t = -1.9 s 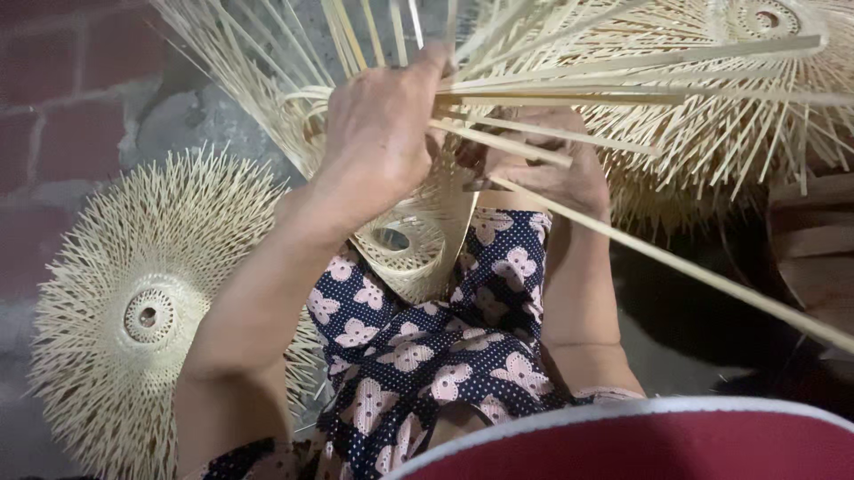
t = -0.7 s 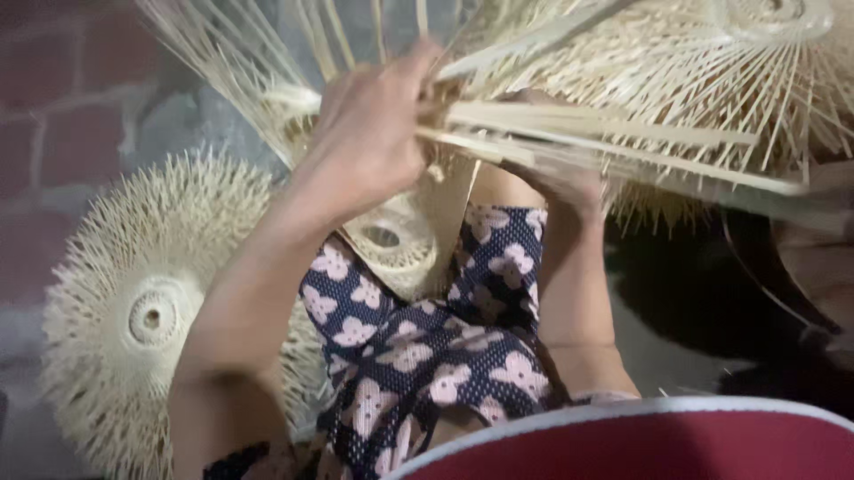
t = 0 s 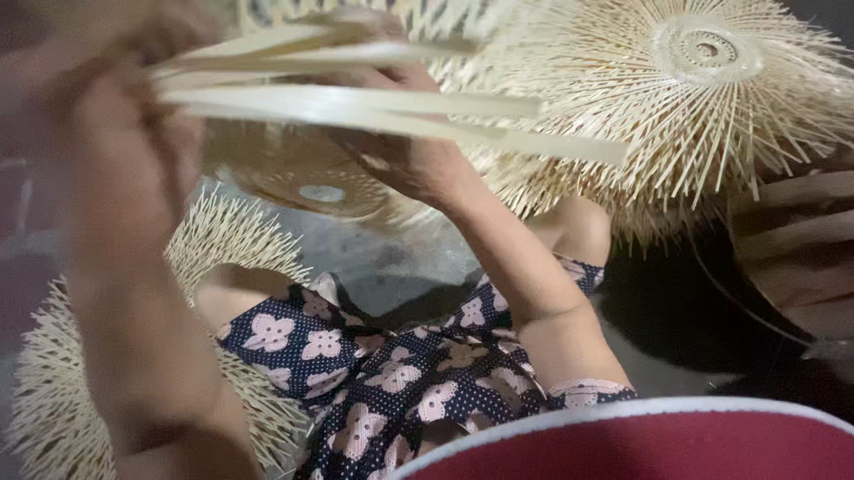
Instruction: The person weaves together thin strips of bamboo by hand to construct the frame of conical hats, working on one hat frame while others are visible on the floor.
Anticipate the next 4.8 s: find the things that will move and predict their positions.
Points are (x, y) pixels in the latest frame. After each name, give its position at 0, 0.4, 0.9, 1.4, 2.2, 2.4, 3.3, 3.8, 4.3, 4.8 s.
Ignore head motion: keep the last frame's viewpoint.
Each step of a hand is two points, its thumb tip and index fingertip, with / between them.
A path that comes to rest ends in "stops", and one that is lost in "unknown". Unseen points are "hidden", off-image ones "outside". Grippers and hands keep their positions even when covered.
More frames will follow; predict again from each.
partly woven bamboo hat frame with long loose strips: (300, 140) (305, 185) (309, 206) (317, 208) (323, 202) (304, 209) (298, 214) (286, 231) (281, 215) (305, 220)
left hand: (207, 85)/(219, 70) (258, 166)/(262, 169) (241, 193)/(245, 194) (249, 191)/(250, 192) (293, 174)/(250, 163) (257, 183)/(235, 184) (248, 168)/(225, 150) (261, 188)/(254, 188) (261, 162)/(251, 162) (252, 180)/(239, 185)
right hand: (328, 126)/(327, 88) (326, 140)/(312, 99) (333, 131)/(334, 66) (355, 129)/(369, 77) (354, 122)/(362, 105) (332, 153)/(328, 142) (311, 142)/(306, 132) (271, 183)/(257, 149) (303, 160)/(299, 150) (308, 148)/(310, 146)

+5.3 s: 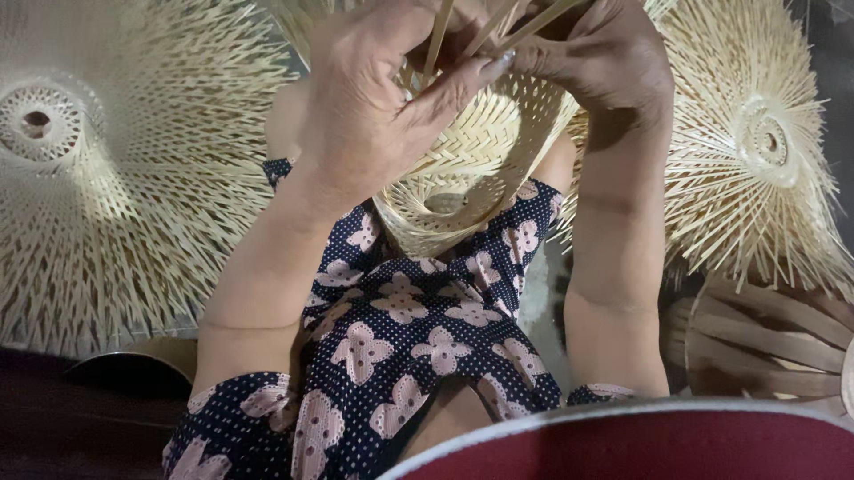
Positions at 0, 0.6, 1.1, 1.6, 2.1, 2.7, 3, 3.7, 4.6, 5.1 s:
partly woven bamboo hat frame with long loose strips: (474, 133) (470, 129) (477, 129) (465, 135) (481, 128) (480, 134) (456, 126) (447, 132) (443, 131) (430, 125)
left hand: (494, 60)/(479, 52) (482, 42)/(477, 0) (479, 49)/(470, 18) (459, 52)/outside (480, 71)/outside (469, 77)/(468, 53) (443, 53)/(436, 19) (445, 83)/(440, 66) (439, 59)/(420, 62) (403, 8)/outside
right hand: (512, 58)/(512, 28) (503, 42)/(508, 13) (503, 49)/(504, 1) (496, 56)/(492, 27) (504, 53)/(503, 27) (498, 95)/(489, 85) (478, 80)/(480, 70) (473, 89)/(475, 69) (478, 75)/(461, 24) (477, 81)/(478, 53)

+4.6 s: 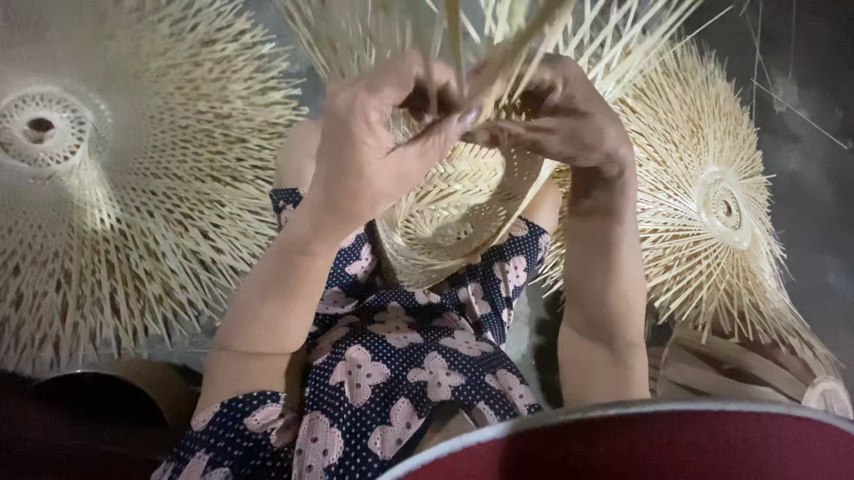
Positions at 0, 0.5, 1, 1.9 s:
left hand: (469, 107)/(454, 108) (445, 62)/(411, 36) (459, 102)/(420, 28) (450, 87)/(439, 71)
right hand: (494, 123)/(483, 79) (490, 128)/(495, 105) stops

